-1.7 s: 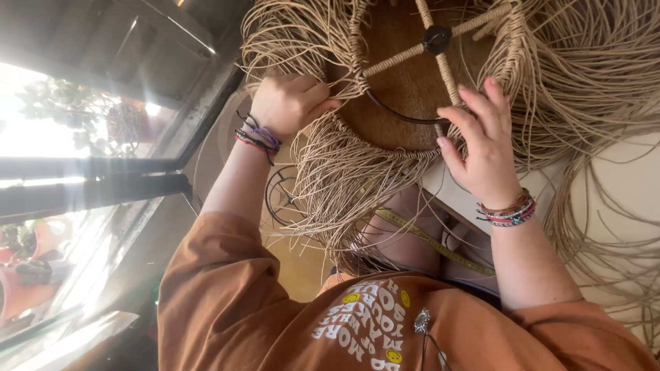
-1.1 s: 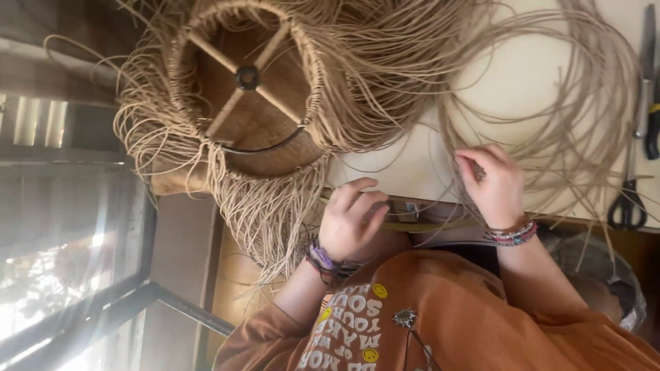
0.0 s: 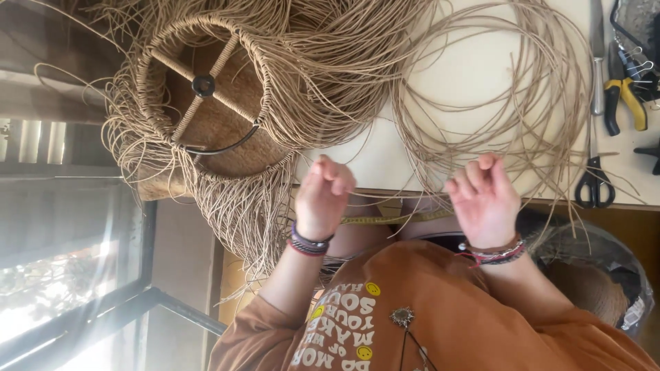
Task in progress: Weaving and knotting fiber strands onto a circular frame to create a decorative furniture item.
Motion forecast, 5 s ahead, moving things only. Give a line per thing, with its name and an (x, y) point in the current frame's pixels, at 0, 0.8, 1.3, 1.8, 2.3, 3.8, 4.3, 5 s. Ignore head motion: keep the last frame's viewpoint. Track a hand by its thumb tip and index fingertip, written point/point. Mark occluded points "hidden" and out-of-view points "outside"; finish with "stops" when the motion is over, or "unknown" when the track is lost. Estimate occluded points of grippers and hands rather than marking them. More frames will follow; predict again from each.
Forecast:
tan fiber strand: (397, 197) (383, 237) (393, 225) (342, 223) (355, 235) (294, 227) (269, 199) (289, 202)
left hand: (315, 167)/(328, 178) (378, 245)/(379, 244) (378, 239)/(371, 243) (294, 191)/(331, 193) (344, 221)/(372, 203) (309, 250)/(259, 199) (177, 236)/(197, 232) (198, 237)/(209, 241)
right hand: (500, 160)/(485, 164) (407, 183)/(402, 200) (414, 186)/(410, 217) (381, 240)/(387, 257) (364, 224)/(355, 238) (300, 223)/(310, 222) (351, 175)/(343, 183) (369, 176)/(374, 178)

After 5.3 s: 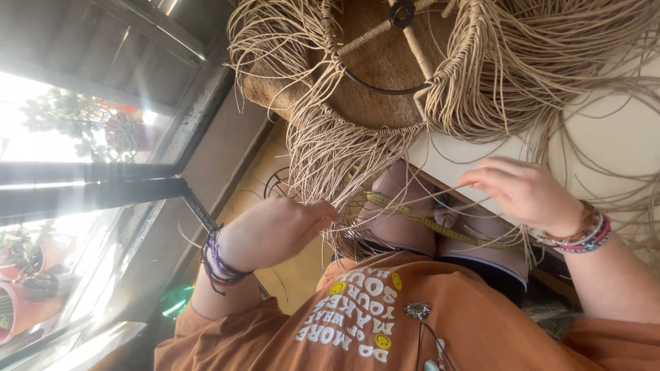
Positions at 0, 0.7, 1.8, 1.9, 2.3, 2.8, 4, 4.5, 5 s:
tan fiber strand: (402, 202) (408, 153) (419, 121) (414, 118) (422, 106) (480, 76) (411, 110) (415, 100) (410, 93)
left hand: (328, 222)/(340, 219) (365, 101)/(376, 102) (353, 100)/(367, 106) (350, 127)/(376, 140) (477, 176)/(502, 168) (413, 130)/(415, 120) (405, 144)/(410, 121) (378, 37)/(376, 86) (349, 0)/(355, 46)
right hand: (484, 183)/(463, 182) (420, 99)/(446, 55) (421, 114)/(415, 111) (421, 116)/(411, 112) (413, 123)/(409, 117) (415, 128)/(408, 124) (414, 128)/(408, 128) (420, 118)/(414, 120) (417, 123)/(413, 126)

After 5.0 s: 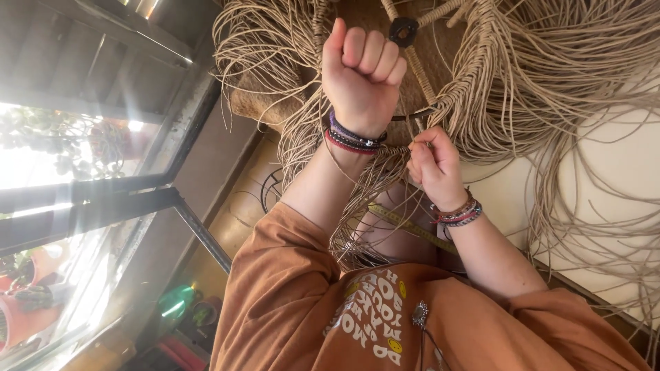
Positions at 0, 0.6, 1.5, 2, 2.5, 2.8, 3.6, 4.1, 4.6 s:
tan fiber strand: (410, 126) (407, 150) (407, 191) (327, 113) (290, 112) (309, 126) hidden hidden hidden
tan fiber strand: hidden hidden hidden hidden hidden hidden (539, 229) (563, 221) (531, 257)
left hand: (342, 23)/(350, 72) (367, 180)/(399, 173) (401, 128)/(405, 132) (335, 96)/(330, 130) (296, 125)/(287, 116) (419, 197)/(423, 189) (541, 259)/(545, 255) (559, 215)/(561, 211) (490, 170)/(501, 199)
right hand: (418, 146)/(414, 149) (414, 156)/(409, 175) (418, 123)/(409, 102) (410, 126)/(413, 110) (419, 152)/(422, 112) (528, 215)/(529, 201) (549, 215)/(551, 214) (577, 218)/(575, 217) (632, 245)/(644, 249)

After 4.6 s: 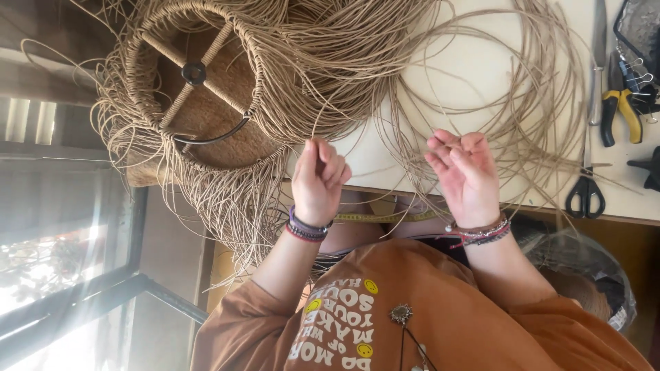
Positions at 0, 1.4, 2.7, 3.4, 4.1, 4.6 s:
tan fiber strand: (376, 196) (377, 220) (317, 190) (385, 195) (362, 198) (363, 193)
left hand: (305, 142)/(323, 160) (382, 213)/(377, 201) (222, 146)/(253, 154) (369, 211)/(382, 234) (344, 188)/(374, 171) (344, 167)/(370, 186)
right hand: (452, 150)/(461, 149) (364, 174)/(347, 171) (384, 194)/(378, 204) (384, 182)/(372, 198) (376, 203)/(365, 205) (372, 195)/(363, 189)

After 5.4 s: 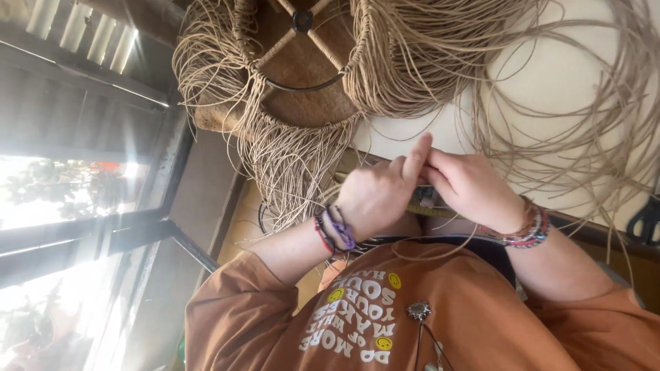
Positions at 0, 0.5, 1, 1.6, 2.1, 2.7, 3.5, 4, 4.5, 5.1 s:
tan fiber strand: (425, 185) (379, 175) (378, 162) (345, 156) (351, 157) (364, 191) (342, 130) (333, 84) (338, 108) (341, 99)
left hand: (405, 175)/(425, 135) (316, 192)/(313, 154) (326, 167)/(348, 163) (281, 155)/(292, 156) (281, 156)/(297, 160) (260, 238)/(304, 210) (313, 126)/(328, 134) (337, 65)/(336, 66) (350, 151)/(355, 132) (298, 131)/(294, 133)
right hand: (428, 171)/(424, 168) (432, 170)/(432, 175) (422, 167)/(413, 167) (411, 157)/(397, 157) (414, 159)/(425, 164) (413, 149)/(395, 145) (348, 105)/(335, 98) (349, 92)/(343, 84) (335, 103)/(334, 102) (352, 105)/(346, 112)

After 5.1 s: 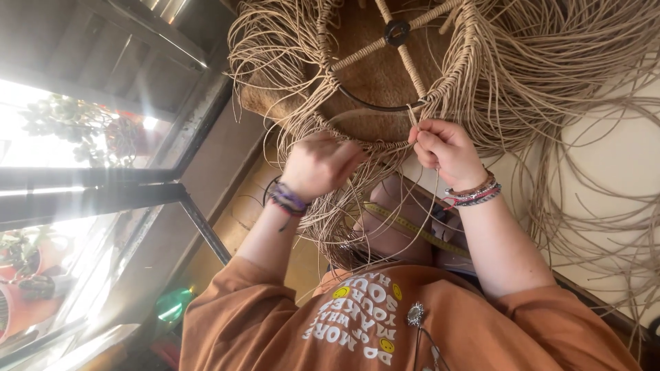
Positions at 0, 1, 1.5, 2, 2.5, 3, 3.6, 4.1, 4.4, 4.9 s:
tan fiber strand: (412, 129) (414, 115) (408, 117) (402, 138) (400, 137) (391, 131) (296, 97) (303, 113) hidden hidden
tan fiber strand: hidden hidden hidden hidden hidden hidden hidden hidden (529, 213) (522, 240)
left hand: (360, 153)/(355, 153) (370, 55)/(368, 100) (345, 34)/(356, 78) (358, 169)/(388, 163) (392, 115)/(408, 132) (399, 116)/(397, 111) (322, 103)/(320, 108) (319, 166)/(320, 153) (497, 232)/(508, 228) (462, 139)/(484, 139)
right hand: (418, 135)/(411, 140) (416, 127)/(419, 135) (412, 136)/(413, 140) (411, 142)/(409, 162) (417, 139)/(421, 126) (409, 127)/(403, 90) (406, 132)/(406, 92) (530, 212)/(532, 206) (544, 195)/(553, 195) (601, 242)/(595, 236)

